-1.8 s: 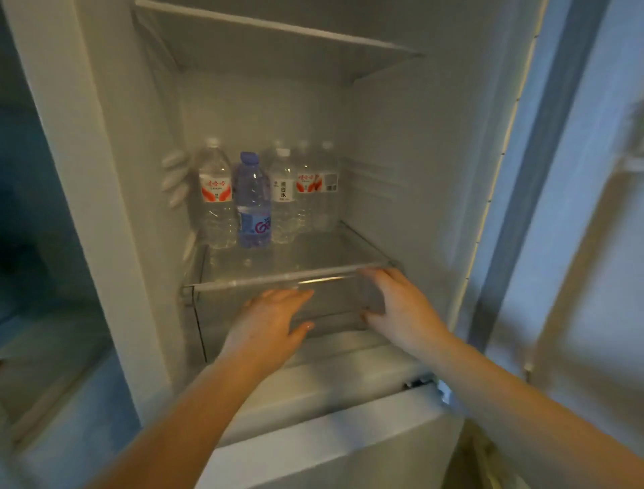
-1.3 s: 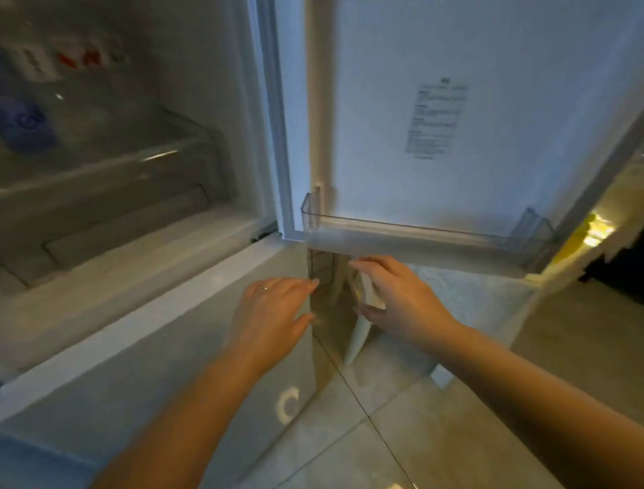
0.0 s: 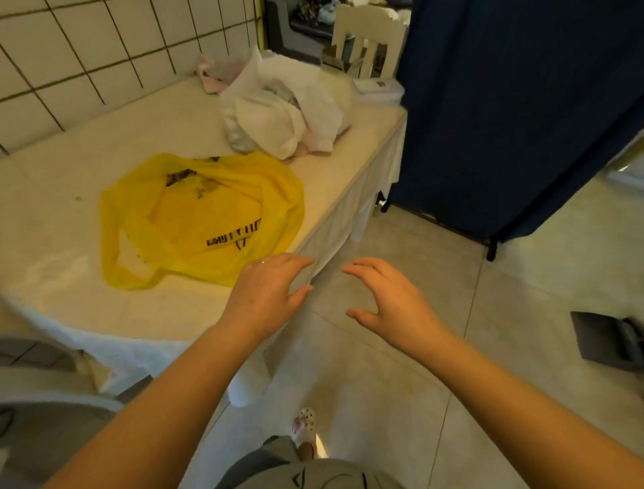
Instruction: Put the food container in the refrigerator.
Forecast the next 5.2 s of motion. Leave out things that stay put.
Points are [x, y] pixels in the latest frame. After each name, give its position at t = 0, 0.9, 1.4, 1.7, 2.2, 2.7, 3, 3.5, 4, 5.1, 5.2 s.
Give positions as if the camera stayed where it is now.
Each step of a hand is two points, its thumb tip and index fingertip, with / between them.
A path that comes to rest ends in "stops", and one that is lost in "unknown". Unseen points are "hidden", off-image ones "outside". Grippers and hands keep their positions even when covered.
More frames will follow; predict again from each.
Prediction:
white plastic bag: [285, 106] [285, 106] [296, 101] [292, 108] [298, 107] [306, 99] [306, 104] [306, 100] [304, 101] [310, 91] [310, 91]
left hand: [307, 288]/[307, 261] [322, 118]/[304, 105] [302, 72]/[262, 63] [305, 75]/[273, 63] [337, 76]/[312, 61] [335, 73]/[311, 71] [328, 88]/[310, 73] [339, 89]/[327, 66] [351, 91]/[335, 76] [312, 80]/[297, 85] [310, 79]/[295, 85]
right hand: [345, 310]/[339, 262] [346, 95]/[332, 75] [290, 51]/[270, 58] [296, 80]/[264, 82] [305, 68]/[305, 73] [310, 66]/[303, 67] [310, 85]/[293, 82] [313, 68]/[308, 72] [316, 71]/[308, 80] [310, 87]/[293, 79] [307, 83]/[291, 75]

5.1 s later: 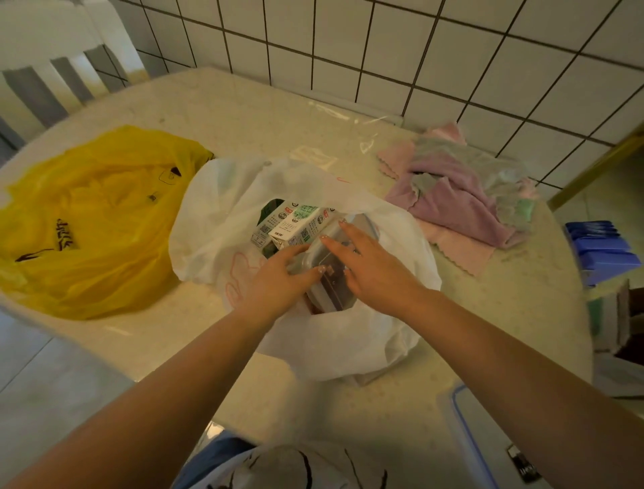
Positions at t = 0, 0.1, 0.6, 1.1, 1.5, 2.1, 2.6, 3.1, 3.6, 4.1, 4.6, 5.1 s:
clear food container of grapes: [337, 264] [334, 263] [272, 214] outside hidden outside outside outside outside outside outside outside
left hand: [323, 263]/[312, 241] [317, 257]/[307, 238] [218, 225]/[211, 214] outside unknown
right hand: [344, 268]/[323, 231] [343, 260]/[322, 224] [280, 224]/[338, 178] outside outside outside outside outside outside outside outside outside

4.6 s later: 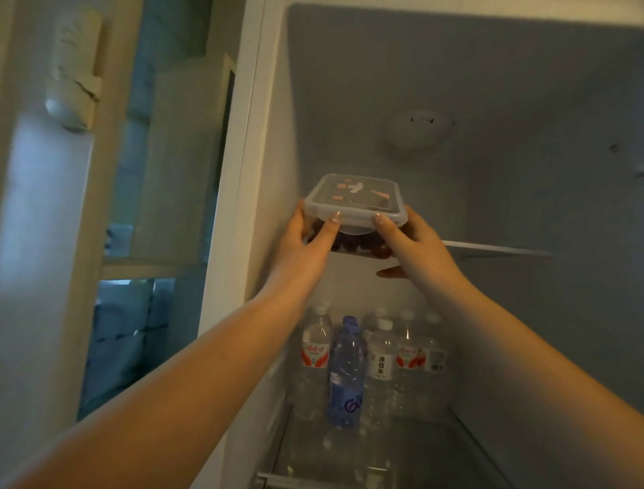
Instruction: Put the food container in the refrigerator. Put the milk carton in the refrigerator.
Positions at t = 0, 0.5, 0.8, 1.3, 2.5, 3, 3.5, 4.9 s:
clear food container of grapes: [355, 210] [352, 205] [354, 205] [348, 206] [375, 220] hidden hidden hidden
left hand: [337, 210]/[318, 191] [350, 210]/[307, 190] [359, 244]/[316, 180] [356, 267]/[335, 205] outside/[345, 405] unknown
right hand: [376, 215]/[378, 202] [376, 175]/[371, 211] [383, 226]/[408, 180] [363, 260]/[375, 203] [397, 485]/[387, 391] unknown

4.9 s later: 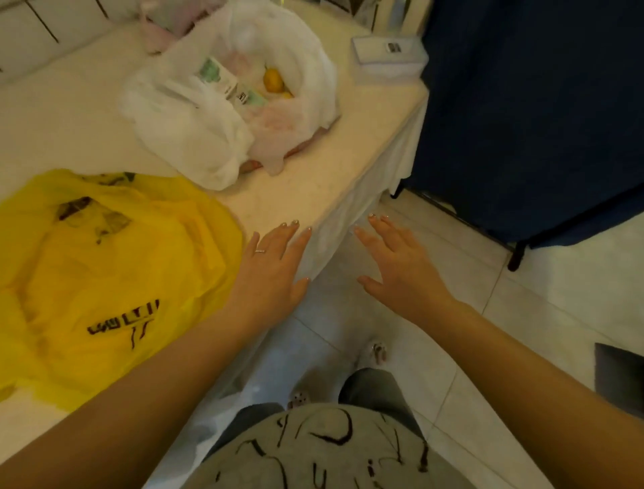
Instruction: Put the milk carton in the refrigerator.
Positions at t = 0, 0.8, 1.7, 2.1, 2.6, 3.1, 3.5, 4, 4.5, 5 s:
white plastic bag: [231, 96] [231, 96] [258, 104] [251, 115] [248, 117] [253, 113] [254, 117] [258, 123] [253, 124] [247, 136]
left hand: [305, 280]/[302, 229] [302, 124]/[270, 85] [128, 114]/[123, 86] [92, 148]/[89, 100] [91, 133]/[104, 117] [166, 96]/[135, 110] [156, 103]/[120, 102] [158, 106]/[147, 138] [167, 83]/[121, 76] [185, 103]/[156, 85]
right hand: [357, 276]/[358, 221] [317, 90]/[290, 46] [184, 61]/[155, 59] [146, 64]/[116, 66] [152, 61]/[143, 72] [153, 87]/[121, 95] [120, 106]/[104, 127] [134, 94]/[120, 114] [200, 54]/[179, 68] [221, 98]/[204, 96]

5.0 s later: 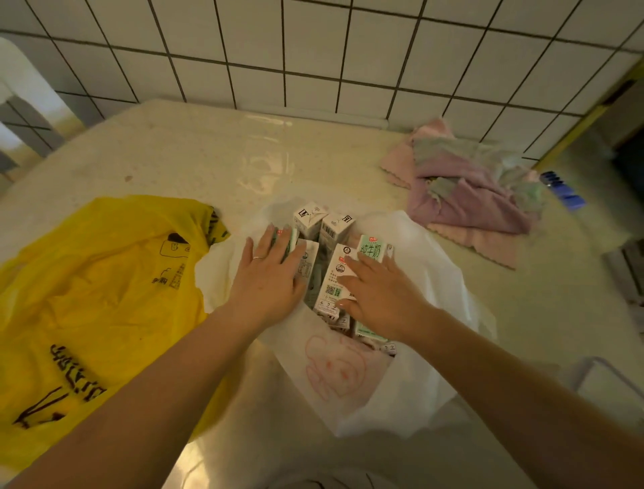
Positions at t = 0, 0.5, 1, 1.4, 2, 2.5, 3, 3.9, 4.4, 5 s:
white and green milk carton: [286, 242] [276, 248] [294, 251] [286, 250] [235, 233] hidden hidden hidden hidden hidden
white and green milk carton: [370, 257] [370, 262] [333, 264] [332, 259] [376, 204] hidden hidden hidden hidden hidden
left hand: [303, 270]/[303, 233] [298, 267]/[277, 222] [294, 268]/[278, 218] [297, 258]/[269, 240] [251, 239]/[194, 160] unknown
right hand: [336, 299]/[336, 272] [335, 288]/[359, 235] [318, 291]/[332, 239] [321, 281]/[345, 248] [363, 218]/[377, 146] unknown

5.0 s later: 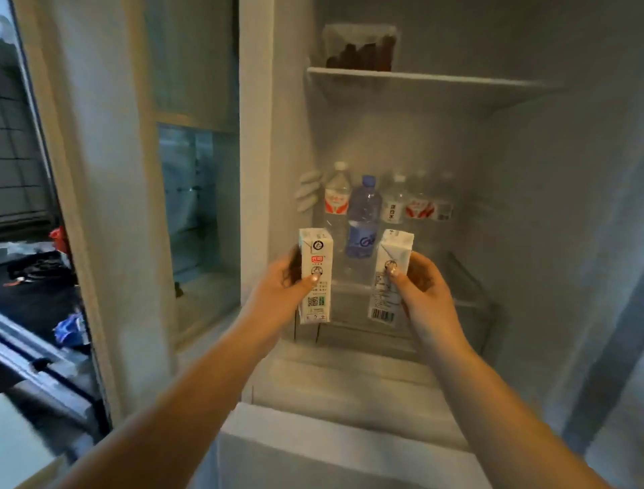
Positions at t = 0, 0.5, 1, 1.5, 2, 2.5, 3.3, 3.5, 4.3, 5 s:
white and green milk carton: [315, 275] [345, 231] [355, 239] [351, 237] [329, 230] [318, 227] [311, 228] [311, 228] hidden hidden
white and green milk carton: [390, 277] [379, 228] [375, 239] [371, 240] [346, 232] [335, 229] [329, 231] [329, 231] hidden hidden
left hand: [312, 279]/[314, 246] [348, 231]/[346, 214] [357, 241]/[361, 222] [351, 247]/[357, 228] [331, 237]/[335, 221] [322, 237]/[320, 221] [354, 288]/[348, 247] [359, 342]/[363, 296] unknown
right hand: [387, 268]/[396, 252] [379, 226]/[383, 217] [376, 238]/[373, 229] [366, 248]/[372, 229] [341, 242]/[346, 223] [330, 238]/[335, 222] [392, 295]/[404, 260] [413, 361]/[428, 321] unknown

